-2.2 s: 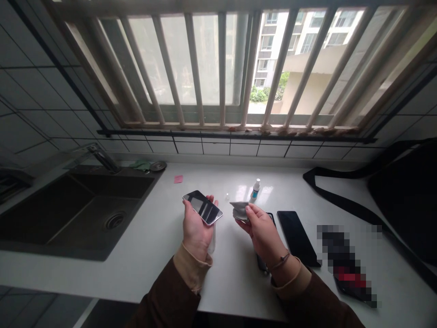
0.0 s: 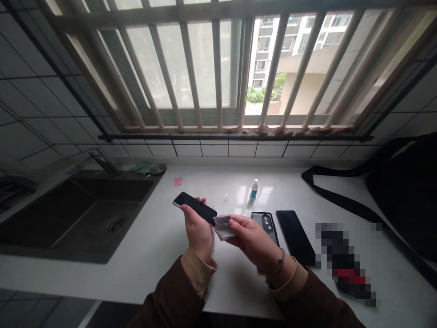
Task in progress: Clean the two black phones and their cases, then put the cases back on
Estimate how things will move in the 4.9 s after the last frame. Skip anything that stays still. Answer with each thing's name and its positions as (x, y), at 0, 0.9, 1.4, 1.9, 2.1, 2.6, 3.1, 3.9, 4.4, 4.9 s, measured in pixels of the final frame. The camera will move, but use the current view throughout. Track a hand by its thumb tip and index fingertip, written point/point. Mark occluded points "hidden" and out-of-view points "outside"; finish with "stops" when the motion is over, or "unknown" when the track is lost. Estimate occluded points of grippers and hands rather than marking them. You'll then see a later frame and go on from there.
black phone with silver edges: (195, 208) (232, 229) (234, 240) (226, 223) (224, 219) (213, 213) (211, 216) (207, 220) (204, 221) (227, 242)
gray cleaning cloth: (224, 227) (247, 201) (236, 209) (227, 220) (225, 236) (217, 234) (232, 219) (220, 243) (222, 235) (227, 215)
left hand: (182, 207)/(198, 201) (232, 208)/(246, 216) (232, 209)/(247, 234) (230, 208)/(236, 209) (226, 205)/(232, 209) (217, 204)/(221, 204) (199, 200)/(215, 200) unknown
right hand: (228, 221)/(218, 221) (249, 203)/(243, 200) (241, 212)/(233, 206) (235, 226)/(222, 226) (231, 232)/(219, 237) (226, 236)/(216, 241) (238, 215)/(231, 215) (221, 227)/(219, 234) (225, 223)/(220, 231) (234, 221)/(224, 209)

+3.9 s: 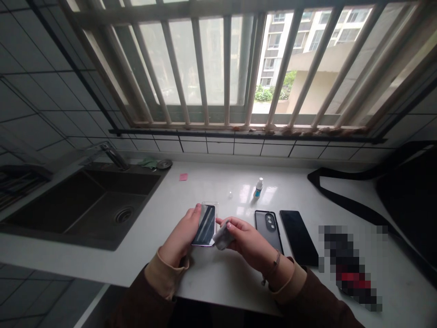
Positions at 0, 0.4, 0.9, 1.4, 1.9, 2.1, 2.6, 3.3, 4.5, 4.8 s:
black phone with silver edges: (211, 214) (208, 216) (230, 237) (217, 221) (223, 225) (229, 233) (217, 221) (229, 233) (204, 222) (202, 224)
gray cleaning cloth: (223, 237) (226, 230) (231, 211) (214, 239) (253, 202) (244, 203) (223, 228) (241, 203) (231, 225) (221, 241)
right hand: (225, 222)/(222, 228) (229, 219)/(223, 226) (237, 217)/(228, 205) (222, 246)/(205, 241) (257, 201)/(249, 195) (247, 207)/(240, 197) (227, 238)/(214, 235) (247, 209)/(238, 200) (232, 218)/(226, 227) (220, 230)/(218, 241)

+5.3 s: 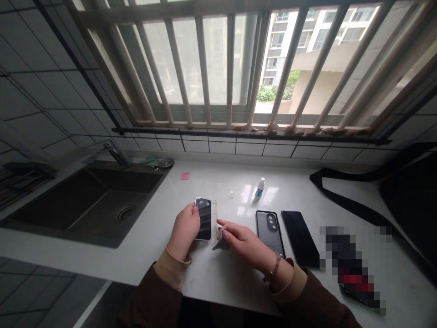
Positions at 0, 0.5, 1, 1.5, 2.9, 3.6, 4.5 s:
gray cleaning cloth: (221, 241) (219, 242) (218, 241) (219, 241) (259, 209) (252, 206) (269, 196)
translucent phone case with black rim: (270, 233) (270, 233) (270, 233) (270, 233) (246, 212) (239, 213) (244, 226)
left hand: (198, 207)/(202, 209) (199, 210)/(203, 213) (200, 209)/(201, 214) (202, 209)/(202, 215) (234, 203)/(237, 207) (230, 199)/(243, 197) (241, 209)/(258, 218)
right hand: (221, 233)/(218, 241) (221, 233)/(217, 243) (221, 232)/(217, 242) (221, 233)/(217, 242) (269, 199)/(258, 200) (258, 198)/(253, 196) (270, 195)/(270, 187)

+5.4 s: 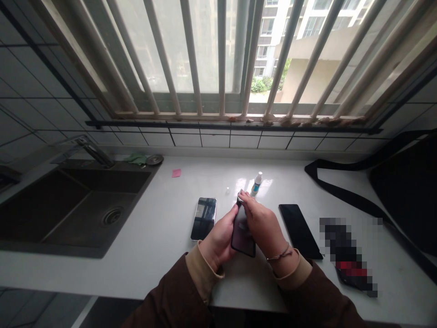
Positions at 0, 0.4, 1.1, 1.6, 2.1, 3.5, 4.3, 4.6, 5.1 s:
gray cleaning cloth: (240, 197) (238, 202) (228, 230) (257, 190) (225, 226) (233, 216) (255, 195) (239, 210) (233, 218)
translucent phone case with black rim: (243, 230) (240, 224) (226, 209) (237, 218) (227, 211) (232, 218) (239, 229) (236, 225) (231, 218)
left hand: (241, 204)/(257, 204) (234, 203)/(246, 201) (216, 197)/(233, 197) (233, 201)/(246, 201) (220, 198)/(236, 197) (225, 200)/(238, 203) (239, 209)/(245, 216) (235, 204)/(240, 212) (225, 200)/(229, 205)
right hand: (246, 205)/(237, 196) (240, 208)/(235, 205) (233, 232)/(227, 233) (259, 195)/(257, 191) (234, 227)/(223, 228) (237, 216)/(228, 216) (261, 195)/(257, 192) (242, 208)/(237, 205) (238, 217)/(234, 218)

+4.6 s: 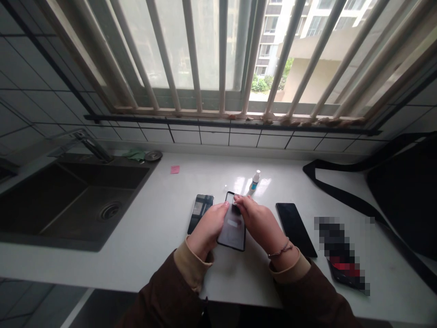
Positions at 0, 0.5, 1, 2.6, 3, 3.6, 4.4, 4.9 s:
gray cleaning cloth: (236, 207) (230, 215) (231, 222) (223, 217) (223, 222) (250, 197) (245, 196) (254, 196)
translucent phone case with black rim: (232, 221) (227, 214) (221, 206) hidden hidden (227, 208) (238, 239) (231, 225)
left hand: (232, 201)/(237, 209) (222, 197)/(226, 203) (212, 190)/(219, 195) unknown
right hand: (239, 206)/(234, 202) (234, 214)/(231, 215) (233, 217)/(229, 224) (228, 219)/(223, 218) (228, 221)/(224, 221) (260, 192)/(256, 191) (255, 193)/(252, 195) (264, 190)/(260, 191)

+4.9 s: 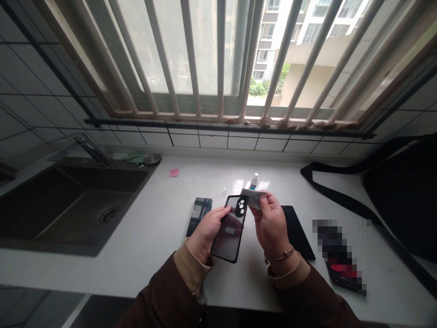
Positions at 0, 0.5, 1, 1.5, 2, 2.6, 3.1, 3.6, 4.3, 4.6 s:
gray cleaning cloth: (252, 199) (248, 197) (230, 201) (223, 215) (232, 209) (233, 211) (236, 213) (219, 221) (222, 234) (226, 230)
translucent phone case with black rim: (229, 228) (231, 232) (224, 220) (207, 206) (205, 201) (194, 208) (189, 204) (208, 206) (211, 208) (214, 209)
left hand: (231, 207)/(236, 212) (236, 210)/(241, 216) (223, 203)/(230, 201) (200, 199)/(205, 196) (196, 194)/(207, 187) (205, 204)/(199, 192) (185, 206)/(193, 190) (191, 200)/(220, 190) (198, 195)/(221, 193) (199, 191)/(224, 194)
right hand: (262, 193)/(258, 194) (257, 199)/(255, 196) (239, 213)/(232, 209) (235, 221)/(227, 221) (241, 208)/(236, 207) (238, 207)/(234, 207) (244, 202)/(240, 203) (229, 228)/(218, 224) (228, 228)/(220, 231) (230, 223)/(223, 226)

